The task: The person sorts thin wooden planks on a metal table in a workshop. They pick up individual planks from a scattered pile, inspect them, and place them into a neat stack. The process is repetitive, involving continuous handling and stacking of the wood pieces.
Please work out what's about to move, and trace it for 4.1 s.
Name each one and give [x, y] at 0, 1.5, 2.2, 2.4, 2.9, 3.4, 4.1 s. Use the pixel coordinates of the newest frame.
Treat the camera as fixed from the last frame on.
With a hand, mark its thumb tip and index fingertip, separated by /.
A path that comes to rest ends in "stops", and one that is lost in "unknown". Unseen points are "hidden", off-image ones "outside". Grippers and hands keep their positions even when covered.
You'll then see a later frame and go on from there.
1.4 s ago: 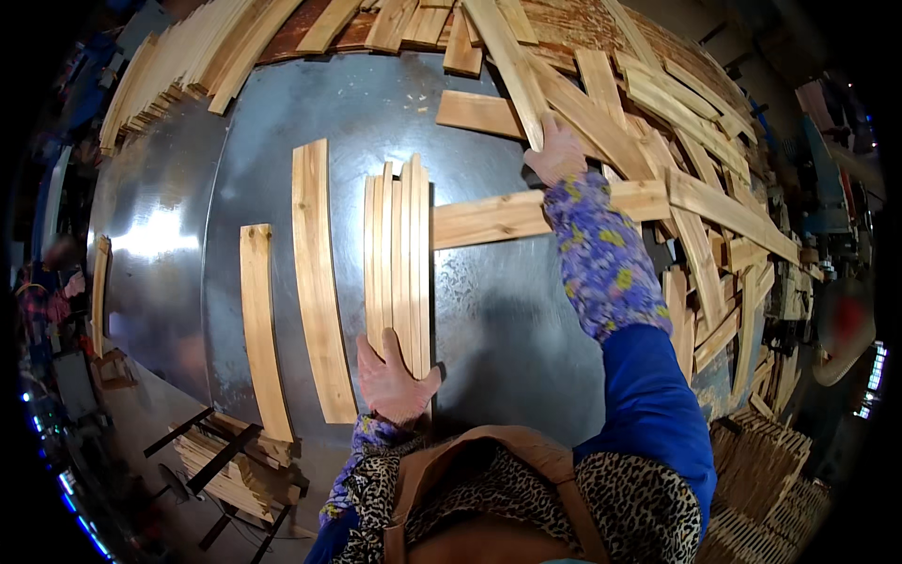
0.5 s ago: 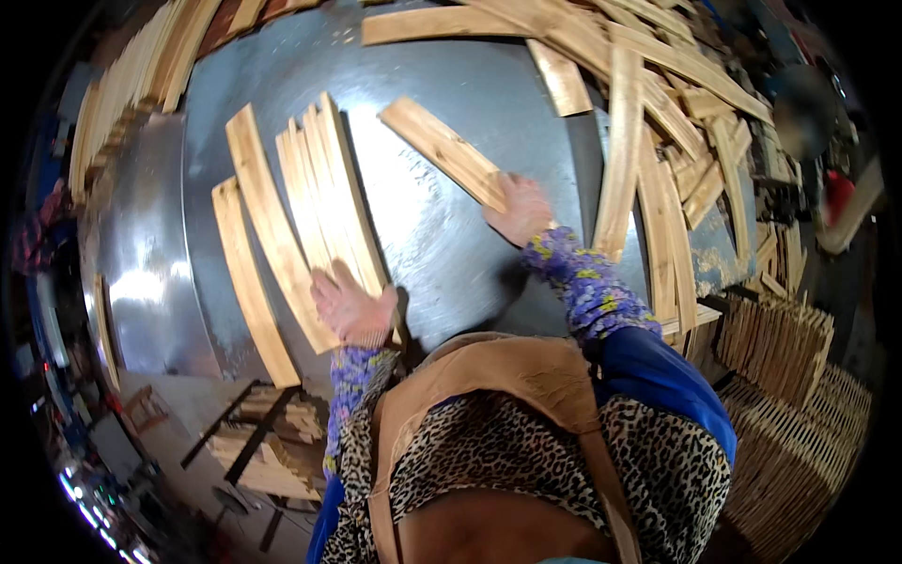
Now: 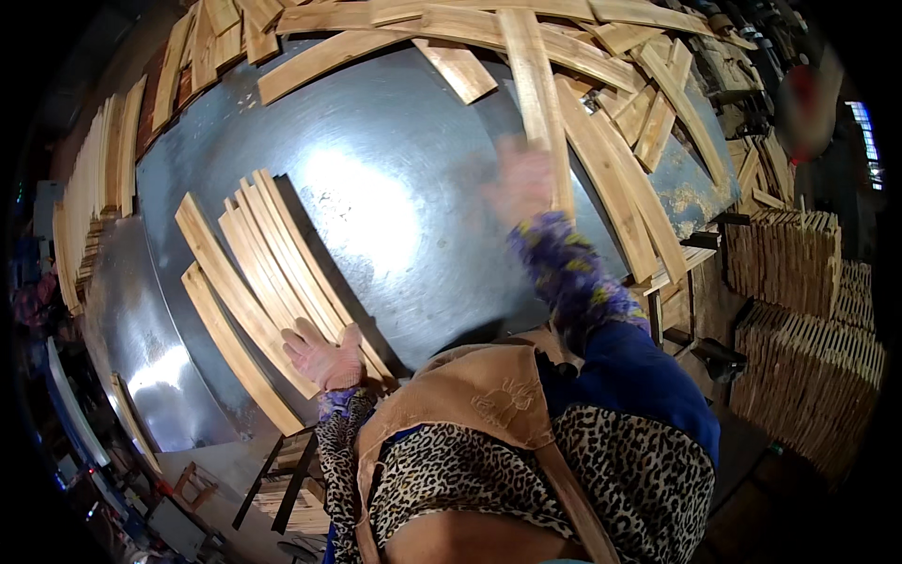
tan wooden plank: [606, 176] [370, 228] [319, 268] [323, 269] hidden hidden hidden
tan wooden plank: hidden [401, 84] [359, 226] [376, 210] [345, 243] [345, 243] hidden
tan wooden plank: hidden [270, 83] [270, 83] [270, 83] [270, 83] [226, 150] [235, 153]
brownish wooden plank: hidden [351, 45] [351, 45] [351, 45] [351, 45] [292, 141] [300, 175]
left hand: [351, 332]/[297, 325] [402, 242]/[388, 240] [373, 290]/[365, 283] [382, 299]/[368, 284] [276, 351]/[265, 352] [284, 350]/[279, 352] [333, 372]/[297, 371]
right hand: [477, 194]/[488, 158] [437, 82]/[406, 49] [351, 250]/[353, 236] [362, 232]/[363, 217] [314, 201]/[315, 174] [291, 175]/[284, 135] [252, 193]/[261, 158]

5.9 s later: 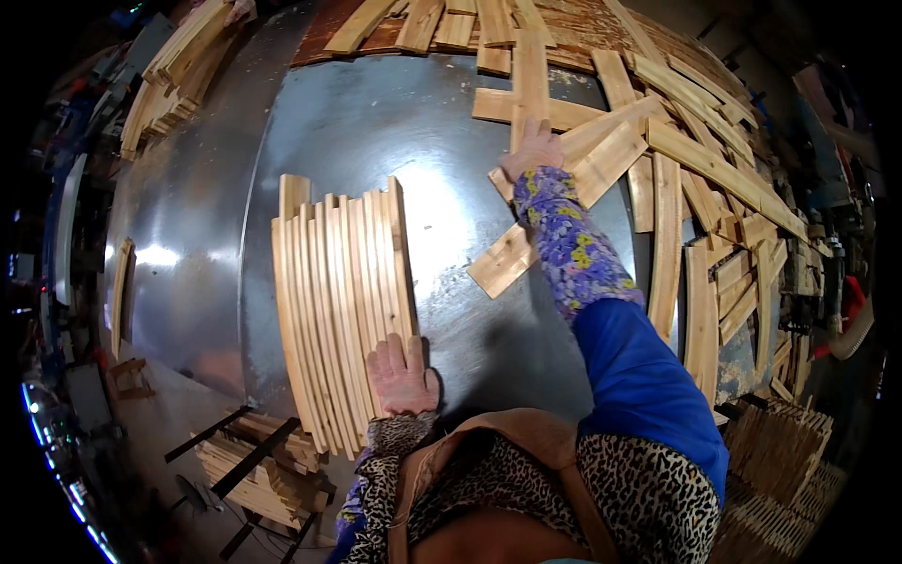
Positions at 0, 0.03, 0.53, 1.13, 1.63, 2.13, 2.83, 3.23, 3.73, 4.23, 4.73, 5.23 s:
pale wooden plank: [530, 96] [534, 94] [410, 305] hidden hidden hidden hidden hidden hidden hidden hidden hidden
knotty wooden plank: [578, 190] [578, 190] [546, 232] [428, 286] hidden hidden hidden hidden hidden hidden hidden hidden
yellowish wooden plank: [726, 172] [726, 172] [726, 172] [515, 111] [470, 265] [481, 347] hidden hidden hidden hidden hidden hidden
tan wooden plank: [581, 141] [581, 141] [581, 141] [581, 141] [581, 141] [537, 286] [446, 310] hidden hidden hidden hidden hidden
knotty wooden plank: hidden hidden hidden [629, 251] [629, 251] [629, 251] [640, 246] [482, 300] [491, 328] hidden hidden hidden
tan wooden plank: hidden hidden [695, 327] [695, 327] [695, 327] [695, 327] [695, 327] [691, 330] [623, 274] [460, 306] hidden hidden
wide wooden plank: hidden hidden hidden hidden [712, 350] [712, 350] [712, 350] [712, 350] [712, 350] [695, 348] [637, 229] [318, 66]
knotty wooden plank: hidden hidden hidden hidden hidden hidden hidden hidden hidden hidden [606, 179] [535, 200]
left hand: [436, 367]/[411, 338] [437, 367]/[411, 338] [432, 370]/[406, 335] [437, 373]/[410, 343] [447, 369]/[403, 338] [453, 364]/[403, 332] [524, 334]/[503, 306] [476, 342]/[452, 334] [588, 336]/[578, 320] [449, 372]/[429, 342] [616, 352]/[604, 336] [344, 127]/[326, 129]
right hand: [507, 155]/[533, 126] [505, 157]/[531, 128] [533, 252]/[550, 240] [510, 168]/[524, 125] [468, 336]/[473, 332] [510, 256]/[533, 232] [605, 311]/[616, 295] [679, 355]/[698, 334] [634, 322]/[620, 304] [685, 390]/[697, 368] [657, 242]/[633, 229] [585, 203]/[575, 153]

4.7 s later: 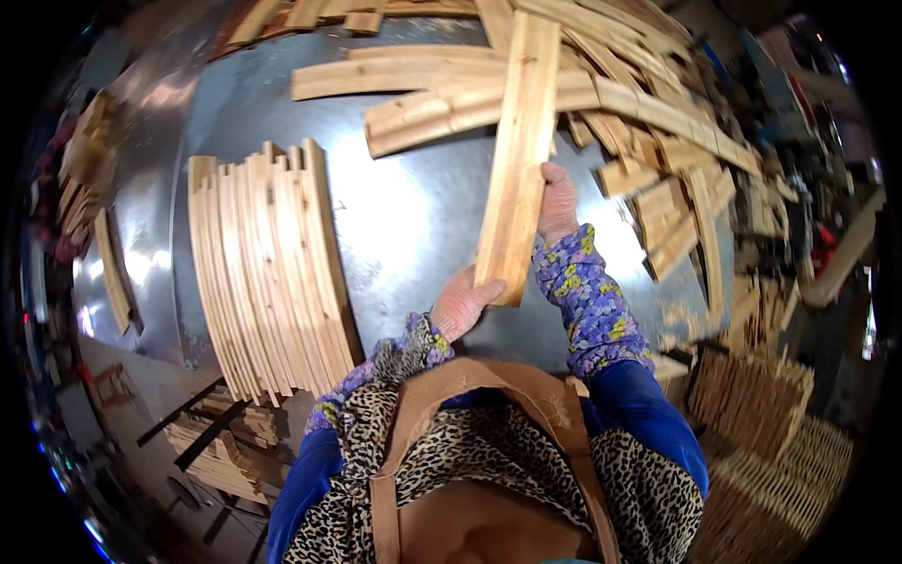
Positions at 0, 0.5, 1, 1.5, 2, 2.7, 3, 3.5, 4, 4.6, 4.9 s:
wide wooden plank: [519, 155] [229, 54] [180, 94] stops
knotty wooden plank: [472, 107] [411, 140] [440, 200] [317, 231] hidden hidden hidden hidden hidden hidden hidden
tan wooden plank: hidden [411, 113] [447, 164] [335, 237] [330, 222] hidden hidden hidden hidden hidden hidden
pale wooden plank: hidden hidden [543, 115] [543, 115] [451, 110] [340, 211] hidden hidden hidden hidden hidden
knotty wooden plank: hidden hidden hidden [569, 89] [569, 89] [373, 98] [353, 221] [353, 243] hidden hidden hidden
pale wooden plank: hidden hidden hidden hidden [652, 89] [652, 89] [652, 89] [510, 163] [411, 221] hidden hidden
tan wooden plank: hidden [374, 57] [374, 57] [374, 57] [374, 57] [374, 57] [374, 57] [374, 57] [374, 57] [348, 191] hidden
long pale wooden plank: hidden hidden hidden hidden hidden hidden hidden [599, 96] [599, 96] [599, 96] [349, 96]
left hand: [501, 286]/[495, 272] [229, 101]/[222, 106] [448, 225]/[449, 221] [359, 261]/[333, 239] [460, 220]/[449, 207] [362, 269]/[337, 242] [376, 269]/[339, 246] [368, 278]/[332, 246] [366, 267]/[327, 241] [382, 280]/[339, 252] [376, 273]/[331, 248]
right hand: [538, 165]/[512, 155] [468, 138]/[456, 93] [457, 183]/[455, 183] [385, 291]/[389, 280] [459, 115]/[467, 108] [416, 131]/[422, 121] [386, 282]/[401, 278] [492, 198]/[526, 188] [416, 200]/[422, 184] [396, 282]/[401, 268] [401, 133]/[390, 104]

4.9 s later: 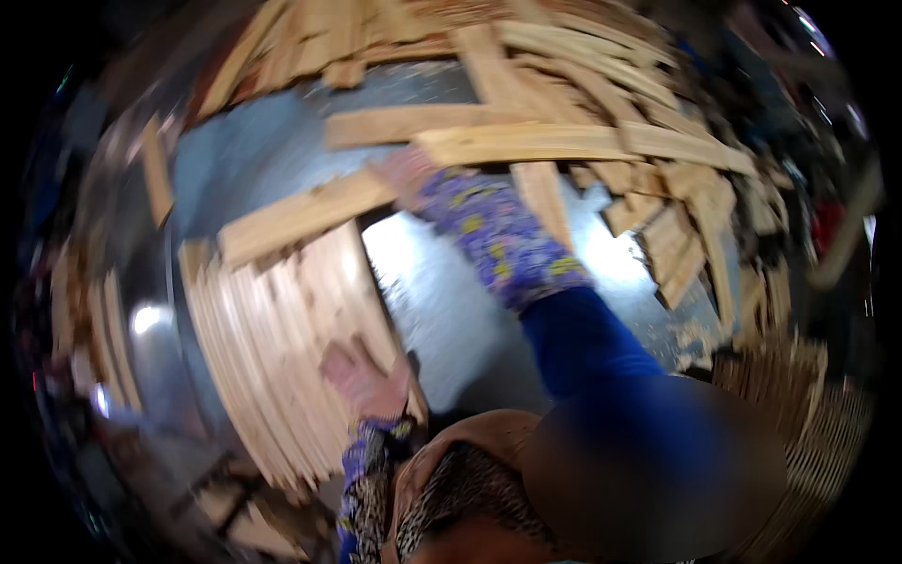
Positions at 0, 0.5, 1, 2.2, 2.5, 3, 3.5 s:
long pale wooden plank: [338, 200] [492, 333] hidden hidden hidden hidden hidden
yellowish wooden plank: [519, 142] [519, 142] [491, 153] [388, 247] [367, 273] [367, 273] hidden
long pale wooden plank: hidden [607, 107] [607, 107] [414, 266] [394, 270] stops
bark-edged wooden plank: [547, 226] [547, 226] [547, 226] [547, 226] [531, 227] [414, 293] [410, 288]
tan wooden plank: hidden hidden hidden hidden hidden [505, 163] [476, 213]
left hand: [397, 354]/[347, 336] [399, 331]/[356, 310] [406, 342]/[366, 313] [422, 327]/[389, 295] [430, 335]/[391, 302] [444, 319]/[399, 292] [433, 323]/[393, 291]
right hand: [395, 200]/[377, 169] [413, 343]/[422, 341] [453, 178]/[454, 179] [420, 317]/[429, 305] [493, 242]/[489, 201] [398, 235]/[412, 216] [522, 225]/[516, 179]

